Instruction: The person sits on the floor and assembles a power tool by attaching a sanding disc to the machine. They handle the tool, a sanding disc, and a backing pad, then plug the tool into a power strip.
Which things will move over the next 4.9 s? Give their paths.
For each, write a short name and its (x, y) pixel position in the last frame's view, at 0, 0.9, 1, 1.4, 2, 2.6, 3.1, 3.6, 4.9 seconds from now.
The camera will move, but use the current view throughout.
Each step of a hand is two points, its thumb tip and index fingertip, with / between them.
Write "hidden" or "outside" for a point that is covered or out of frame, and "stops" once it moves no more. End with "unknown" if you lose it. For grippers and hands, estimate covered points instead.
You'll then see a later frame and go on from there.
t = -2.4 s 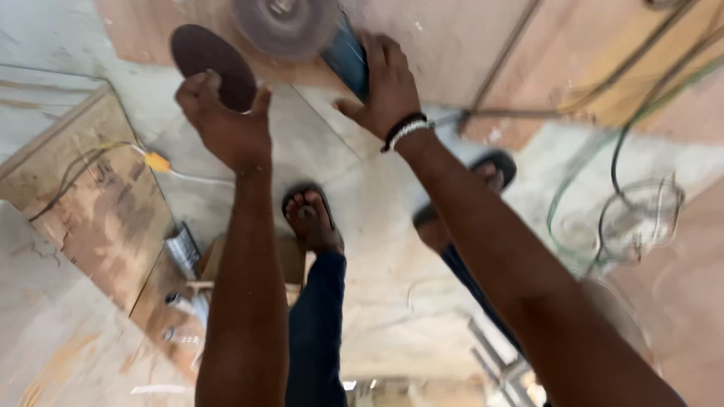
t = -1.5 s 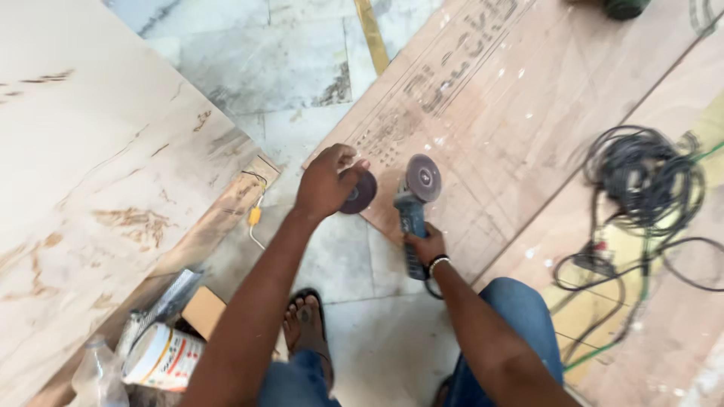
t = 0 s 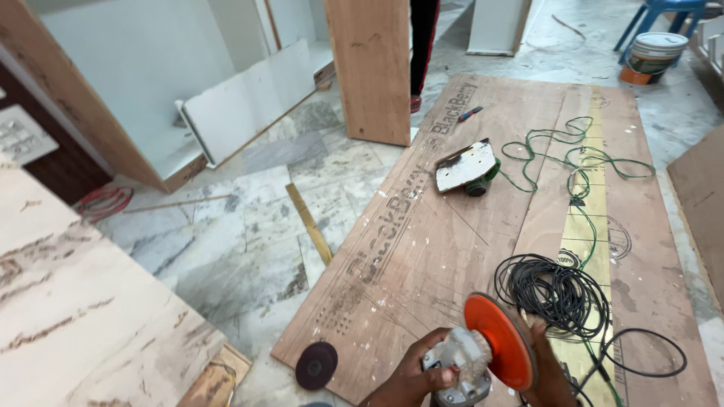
blue angle grinder: (462, 371) (466, 393) (468, 396) (474, 398) outside outside (430, 388) (432, 405) outside
orange backing pad: (498, 339) (512, 370) (505, 367) (522, 373) (510, 377) (512, 372) (469, 365) (487, 387) outside
worn grey sanding disc: (515, 331) (529, 362) (526, 358) (540, 365) (528, 370) (533, 369) (479, 362) (495, 389) hidden
left hand: (445, 365)/(459, 336) (460, 388)/(469, 367) (464, 392)/(467, 369) (463, 383)/(476, 371) (452, 376)/(468, 368) (454, 370)/(472, 364) (442, 353)/(447, 341) (440, 364)/(438, 347) outside
right hand: (540, 318)/(491, 309) (499, 306)/(476, 331) (492, 309)/(468, 332) (509, 311)/(493, 335) (521, 325)/(496, 343) (535, 320)/(489, 319) (472, 308)/(464, 341) (517, 329)/(492, 360) (504, 381)/outside

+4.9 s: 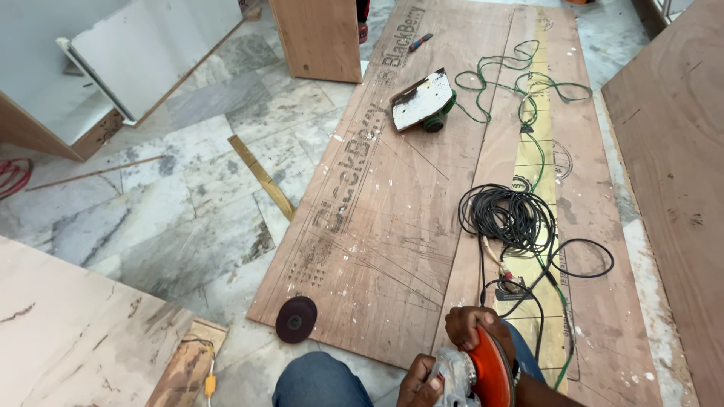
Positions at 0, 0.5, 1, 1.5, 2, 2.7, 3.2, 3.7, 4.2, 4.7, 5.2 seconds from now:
blue angle grinder: (455, 382) outside outside outside (428, 406) (433, 406) outside outside outside outside outside
orange backing pad: (490, 367) (520, 375) (498, 367) (466, 392) (464, 371) (469, 361) (473, 359) (504, 365) (476, 367) (455, 357) (456, 376)
worn grey sanding disc: hidden hidden (511, 367) (474, 395) (493, 385) (492, 366) (485, 353) (519, 360) (483, 369) (461, 352) (464, 374)
left hand: (434, 376)/(440, 373) (465, 384)/(464, 374) (433, 379)/(448, 357) (399, 400)/(424, 364) (412, 389)/(434, 369) (412, 382)/(431, 365) (416, 379)/(441, 361) (456, 367)/(467, 372) (421, 375)/(449, 386) (406, 378)/(429, 360) (403, 386)/(428, 377)
right hand: (486, 310)/(475, 342) (515, 314)/(501, 346) (502, 303)/(480, 336) (475, 363)/(451, 362) (465, 335)/(465, 355) (466, 314)/(458, 338) (452, 293)/(433, 330) (489, 310)/(480, 338) (487, 332)/(467, 344) (501, 278)/(453, 282) (470, 366)/(431, 352)

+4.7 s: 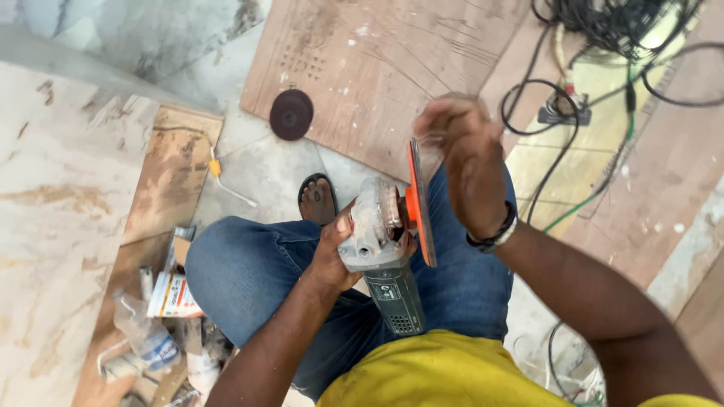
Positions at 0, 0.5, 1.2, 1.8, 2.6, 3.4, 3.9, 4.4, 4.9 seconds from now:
blue angle grinder: (382, 258) (373, 272) (421, 157) (418, 116) (424, 143) (435, 143) (402, 166) (410, 181) (394, 157)
orange backing pad: (419, 203) (406, 229) (470, 109) (450, 124) (454, 112) (440, 95) (409, 128) (429, 141) (423, 120)
worn grey sanding disc: (425, 201) (410, 234) (441, 158) (461, 110) (468, 94) (457, 136) (449, 150) (442, 154) (442, 154)
left hand: (343, 222)/(390, 198) (342, 227)/(386, 215) (408, 134)/(444, 129) (389, 104)/(434, 107) (392, 119)/(432, 127) (404, 117)/(442, 122) (378, 144)/(415, 147) (399, 148)/(430, 159) (417, 121)/(414, 123)
right hand: (504, 119)/(430, 111) (420, 227)/(384, 196) (516, 166)/(470, 163) (576, 65)/(459, 60) (502, 76)/(469, 79) (461, 109)/(454, 121) (455, 157)/(457, 148) (432, 141)/(435, 136) (435, 124)/(436, 121)

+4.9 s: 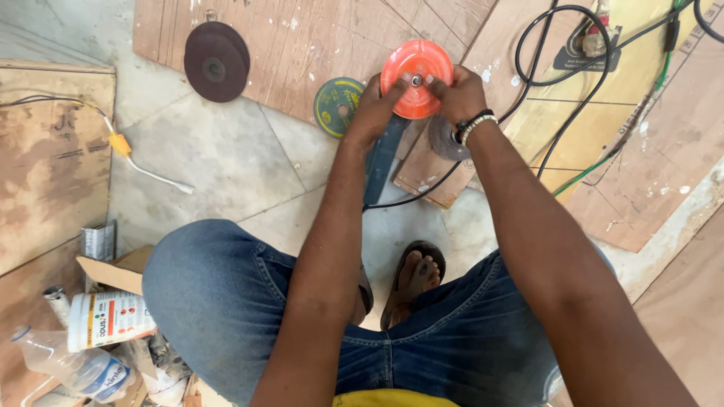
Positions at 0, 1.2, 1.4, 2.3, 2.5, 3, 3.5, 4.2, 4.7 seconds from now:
blue angle grinder: (385, 153) (357, 135) stops
orange backing pad: (416, 79) (498, 92) stops
worn grey sanding disc: (447, 138) (481, 114) (487, 114) (506, 76) (502, 63) (497, 59) (509, 64) (534, 73) (590, 56)
small tan disc: hidden hidden hidden hidden hidden hidden hidden (454, 57) (464, 147)
metal lock nut: hidden (488, 114) (494, 102) hidden hidden (530, 64) stops
left hand: (404, 77)/(397, 75) (489, 147)/(477, 96) (492, 132)/(474, 86) (485, 41)/(475, 47) (479, 52)/(469, 60) (489, 72)/(472, 54) (487, 68)/(470, 60) (502, 75)/(482, 54) (478, 131)/(480, 125)
right hand: (427, 78)/(428, 72) (476, 117)/(498, 111) (495, 100)/(503, 98) (501, 91)/(519, 52) (445, 131)/(544, 10) (459, 144)/(494, 6) (495, 108)/(516, 1) (483, 146)/(523, 13) (528, 98)/(574, 15)

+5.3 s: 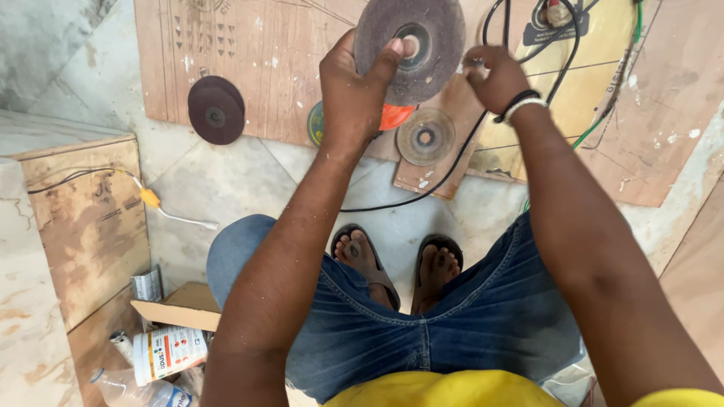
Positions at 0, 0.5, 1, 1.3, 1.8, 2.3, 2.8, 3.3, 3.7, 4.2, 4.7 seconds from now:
worn grey sanding disc: (409, 45) (345, 24) (377, 1) (347, 31) outside hidden hidden hidden hidden hidden hidden
maroon sanding disc: hidden hidden hidden hidden hidden outside (337, 17) (350, 17) (360, 24) (369, 14) outside
left hand: (399, 43)/(400, 36) (315, 2)/(319, 10) (385, 8)/(392, 12) (361, 53)/(373, 51) outside outside/(338, 12) (328, 26)/(328, 2) (334, 25)/(334, 5) (348, 31)/(346, 20) (353, 18)/(340, 15) outside
right hand: (471, 73)/(473, 57) (423, 61)/(432, 35) (250, 150)/(221, 115) (234, 121)/(204, 108) (303, 54)/(309, 8) (349, 73)/(360, 11) (343, 89)/(339, 31) (378, 29)/(379, 14) (373, 38)/(376, 12) (396, 18)/outside (481, 65)/(475, 51)

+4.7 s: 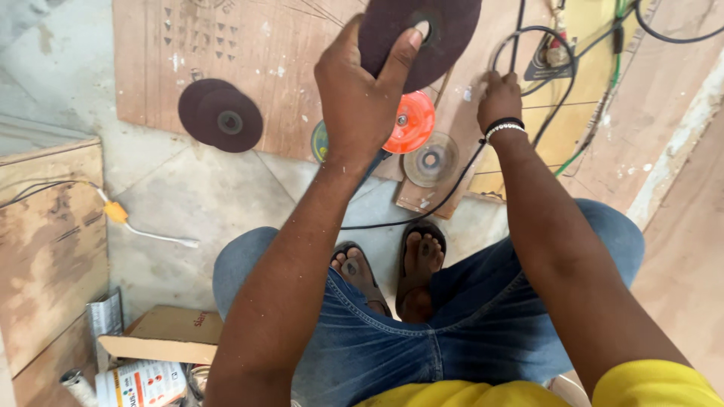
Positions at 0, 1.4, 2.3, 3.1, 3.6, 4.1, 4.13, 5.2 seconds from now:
worn grey sanding disc: hidden hidden hidden (469, 137) (495, 149) hidden hidden hidden
maroon sanding disc: (420, 32) (433, 75) (460, 85) (468, 128) (495, 141) (468, 106) (469, 105) (429, 89)
metal lock nut: hidden (447, 98) (467, 100) hidden hidden hidden hidden (435, 97)
left hand: (416, 31)/(396, 26) (429, 79)/(421, 62) (463, 85)/(435, 78) (445, 166)/(450, 120) (475, 174)/(477, 133) (460, 119)/(456, 93) (459, 124)/(453, 95) (428, 99)/(406, 89)
right hand: (487, 97)/(482, 84) (452, 101)/(453, 84) (464, 102)/(474, 85) (455, 148)/(467, 113) (478, 162)/(492, 128) (474, 121)/(484, 105) (472, 120)/(482, 106) (434, 102)/(447, 84)

